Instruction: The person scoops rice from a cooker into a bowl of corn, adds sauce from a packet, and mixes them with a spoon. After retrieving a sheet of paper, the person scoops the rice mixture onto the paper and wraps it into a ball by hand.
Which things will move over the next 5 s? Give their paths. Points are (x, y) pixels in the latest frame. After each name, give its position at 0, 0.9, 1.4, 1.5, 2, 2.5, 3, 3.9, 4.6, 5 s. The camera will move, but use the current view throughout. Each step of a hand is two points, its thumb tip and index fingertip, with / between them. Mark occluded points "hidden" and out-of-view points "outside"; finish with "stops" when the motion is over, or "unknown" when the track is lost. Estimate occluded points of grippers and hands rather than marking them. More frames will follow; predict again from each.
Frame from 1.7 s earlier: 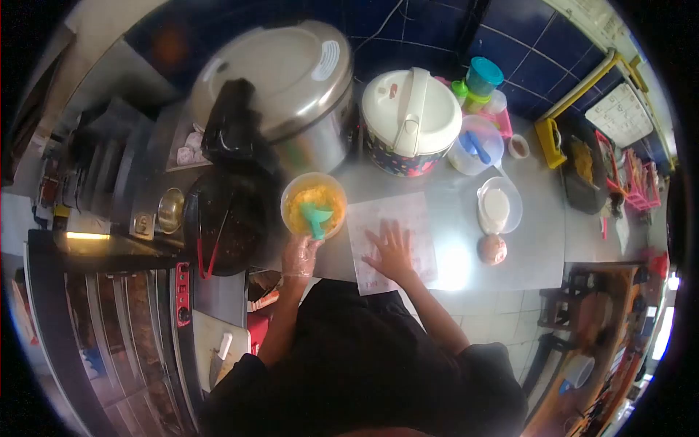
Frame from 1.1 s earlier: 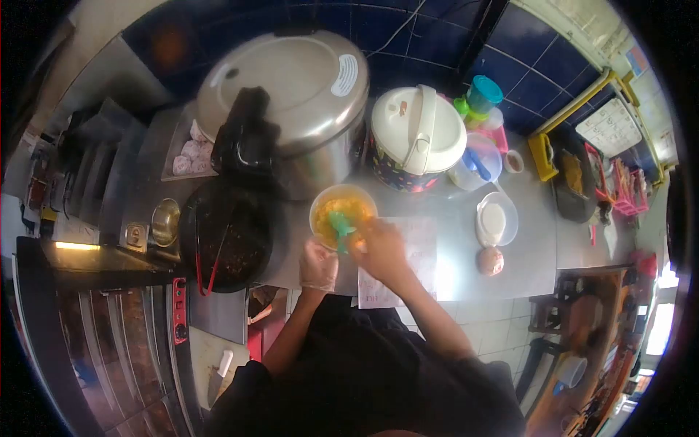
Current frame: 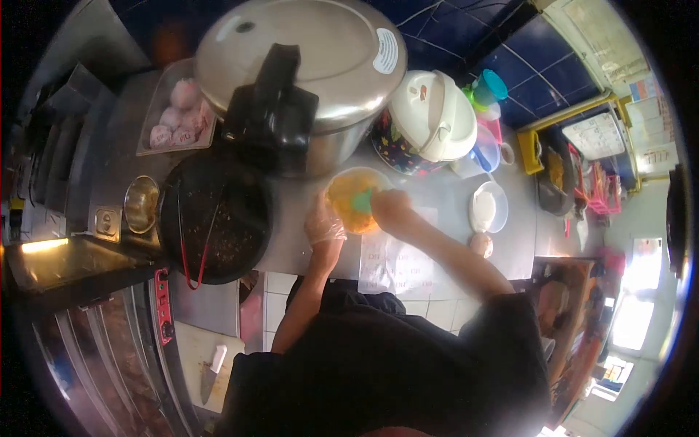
round plastic tub of yellow rice: (358, 200) (359, 206) (363, 209) (362, 205) (362, 208) (361, 205) (370, 203) (370, 203) (374, 201) (369, 198)
green plastic scoop: (364, 201) (361, 190) (351, 200) (351, 193) (347, 210) (339, 205) (378, 197) (384, 200) (429, 245) (402, 255)
ball of yellow rice: hidden hidden hidden hidden hidden hidden (370, 187) hidden (436, 240) (410, 252)
left hand: (330, 202)/(325, 183) (333, 208)/(334, 188) (336, 211)/(335, 190) (336, 211)/(336, 189) (340, 213)/(339, 192) (342, 207)/(335, 188) (354, 192)/(348, 175) (407, 182)/(414, 159) (364, 198)/(364, 180) (365, 201)/(366, 183)
right hand: (381, 205)/(376, 191) (382, 212)/(371, 186) (368, 201)/(357, 203) (368, 204)/(360, 197) (370, 223)/(373, 204) (367, 213)/(358, 203) (408, 211)/(394, 200) (412, 213)/(400, 199) (450, 268)/(444, 256) (414, 284)/(423, 266)

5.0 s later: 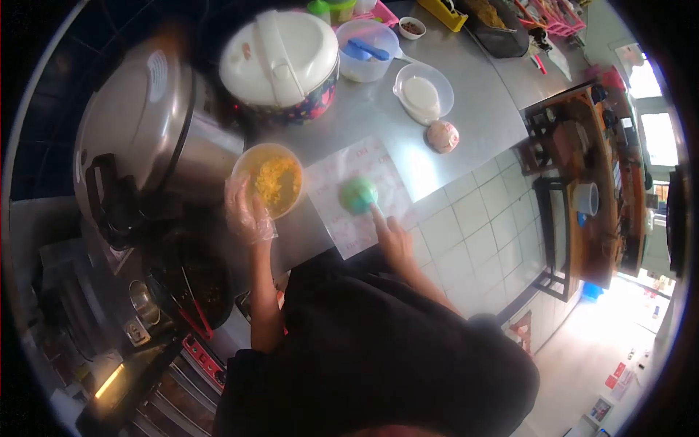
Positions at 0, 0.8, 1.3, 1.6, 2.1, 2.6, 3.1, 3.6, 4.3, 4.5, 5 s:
round plastic tub of yellow rice: (269, 180) (250, 200) (241, 215) stops
green plastic scoop: (360, 198) (257, 196) (250, 206) stops
sheet of wrapping paper: (358, 198) (358, 198) (358, 198) (359, 197) (367, 177) (379, 180) (381, 179) (380, 171) (361, 172) stops
ball of yellow rice: (354, 196) (356, 197) (356, 197) (359, 196) (362, 170) (371, 174) (376, 172) (389, 174) (366, 172) stops
left hand: (257, 192)/(245, 176) (231, 223)/(219, 215) (279, 256)/(266, 255) (319, 203)/(304, 191) (336, 157)/(330, 138) (356, 182)/(364, 159) (366, 191)/(374, 160) (377, 191)/(373, 161) (339, 178)/(337, 176) (340, 183)/(339, 179) (358, 192)/(349, 185)
right hand: (381, 223)/(375, 202) (291, 209)/(270, 189) (367, 154)/(357, 127) (366, 153)/(358, 140) (360, 123)/(361, 120) (408, 170)/(399, 146) (417, 190)/(407, 181) (402, 170)/(400, 158) (379, 145)/(378, 139) (382, 152)/(376, 145) (391, 167)/(384, 157)

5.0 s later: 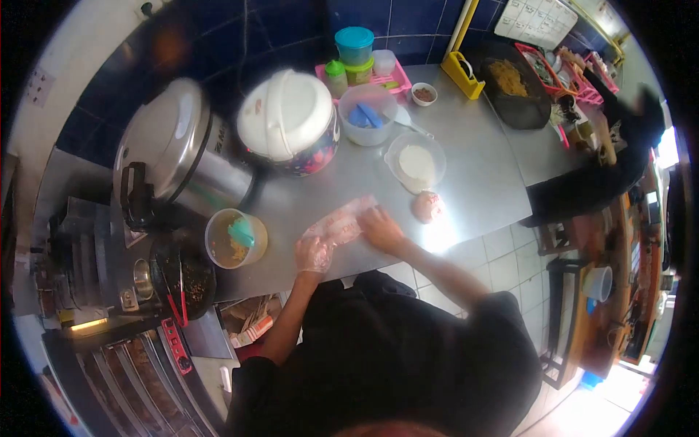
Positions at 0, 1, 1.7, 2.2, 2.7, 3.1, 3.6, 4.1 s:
round plastic tub of yellow rice: (235, 238) (235, 238) (235, 238) (235, 238) (235, 238) (235, 238) (235, 238) (276, 246)
green plastic scoop: (241, 232) (241, 232) (241, 232) (241, 232) (241, 232) (241, 232) (241, 232) (287, 250)
sheet of wrapping paper: (341, 224) (343, 226) (345, 229) (372, 236) (378, 238) (375, 244) (390, 230) (390, 230)
ball of yellow rice: (342, 227) (343, 226) (344, 228) (371, 236) (379, 237) (375, 244) (390, 230) (390, 230)
left hand: (332, 245)/(327, 237) (332, 239)/(328, 235) (331, 235)/(327, 234) (360, 238)/(359, 233) (377, 245)/(379, 228) (359, 254)/(347, 233) (288, 303)/(272, 292) (274, 324)/(260, 315)
right hand: (366, 229)/(362, 218) (363, 220)/(359, 215) (361, 222)/(357, 215) (376, 216)/(364, 220) (371, 228)/(377, 222) (370, 230)/(379, 219) (280, 227)/(288, 208) (304, 233)/(309, 239)

